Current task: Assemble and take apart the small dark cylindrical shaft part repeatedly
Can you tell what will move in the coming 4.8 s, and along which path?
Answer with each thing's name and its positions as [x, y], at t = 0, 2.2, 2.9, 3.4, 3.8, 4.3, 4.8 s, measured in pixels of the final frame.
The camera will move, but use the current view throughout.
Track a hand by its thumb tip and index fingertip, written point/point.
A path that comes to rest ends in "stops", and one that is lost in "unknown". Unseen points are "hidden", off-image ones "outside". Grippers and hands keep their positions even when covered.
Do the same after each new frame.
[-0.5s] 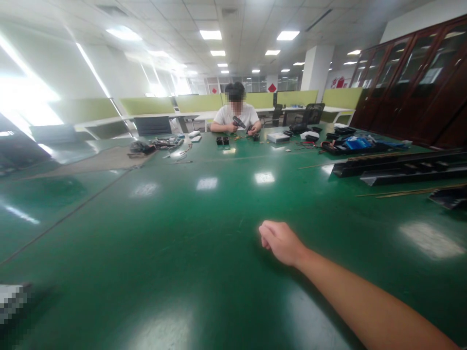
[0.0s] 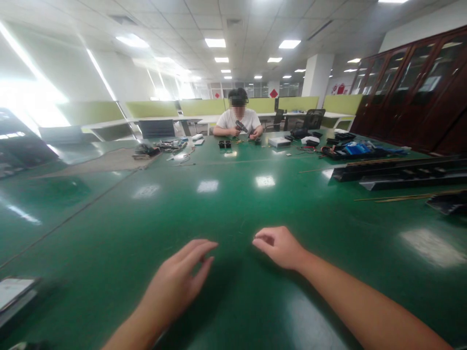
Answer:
small dark cylindrical shaft part with silver collar: hidden [163, 230] [245, 240] [245, 237] [241, 238] [245, 239] [245, 240]
left hand: [207, 262]/[215, 248] [175, 236]/[169, 226] [243, 244]/[246, 236] [245, 245]/[246, 231] [246, 244]/[244, 233] [247, 246]/[245, 236] [246, 247]/[247, 237]
right hand: [254, 242]/[254, 245] [253, 250]/[250, 251] [260, 246]/[253, 233] stops

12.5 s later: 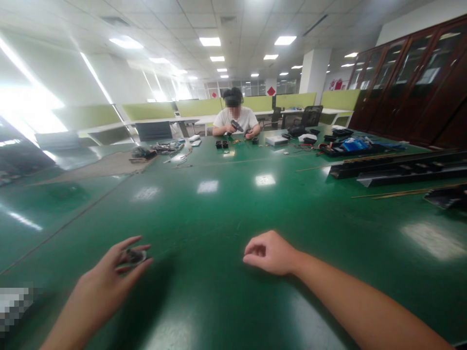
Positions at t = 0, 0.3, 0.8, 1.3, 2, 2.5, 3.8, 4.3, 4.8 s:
small dark cylindrical shaft part with silver collar: [133, 258] [226, 232] [239, 250] [239, 244] [238, 243] [239, 245] stops
left hand: [164, 250]/[153, 233] [230, 238]/[231, 229] [245, 255]/[248, 246] [245, 253]/[244, 236] [238, 247]/[241, 237] [238, 250]/[241, 242] stops
right hand: [244, 260]/[246, 259] [252, 244]/[251, 240] [252, 255]/[245, 239] [250, 252]/[246, 240] [250, 253]/[245, 241] [250, 253]/[244, 241] [249, 254]/[246, 250] stops

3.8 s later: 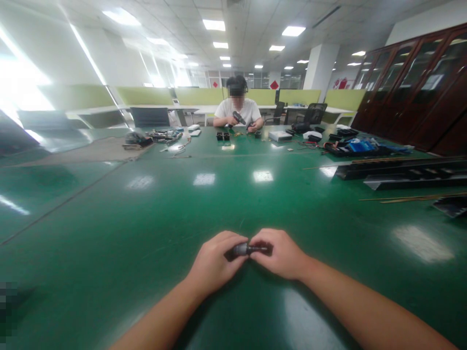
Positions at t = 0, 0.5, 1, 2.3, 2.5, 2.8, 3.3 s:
left hand: [245, 254]/[250, 245] [244, 254]/[249, 245] [244, 253]/[249, 244] [239, 249]/[244, 239] [239, 250]/[243, 239] stops

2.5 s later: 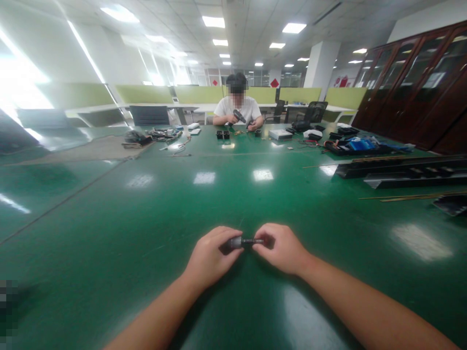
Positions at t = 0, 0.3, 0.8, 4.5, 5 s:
right hand: [257, 247]/[257, 245] [258, 246]/[257, 245] [258, 246]/[258, 244] [249, 258]/[250, 258] [249, 260]/[251, 259]

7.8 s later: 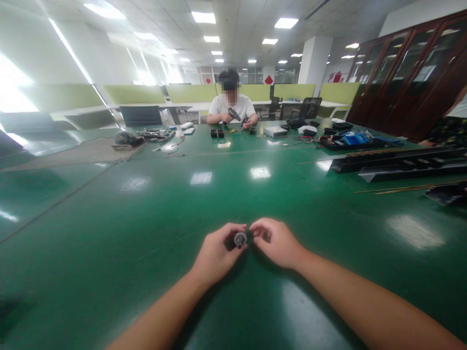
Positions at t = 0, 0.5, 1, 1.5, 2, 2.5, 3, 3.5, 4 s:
right hand: [259, 239]/[250, 233] [259, 239]/[251, 231] [256, 244]/[250, 234] [255, 243]/[249, 238] [256, 244]/[250, 240] [256, 244]/[251, 240] stops

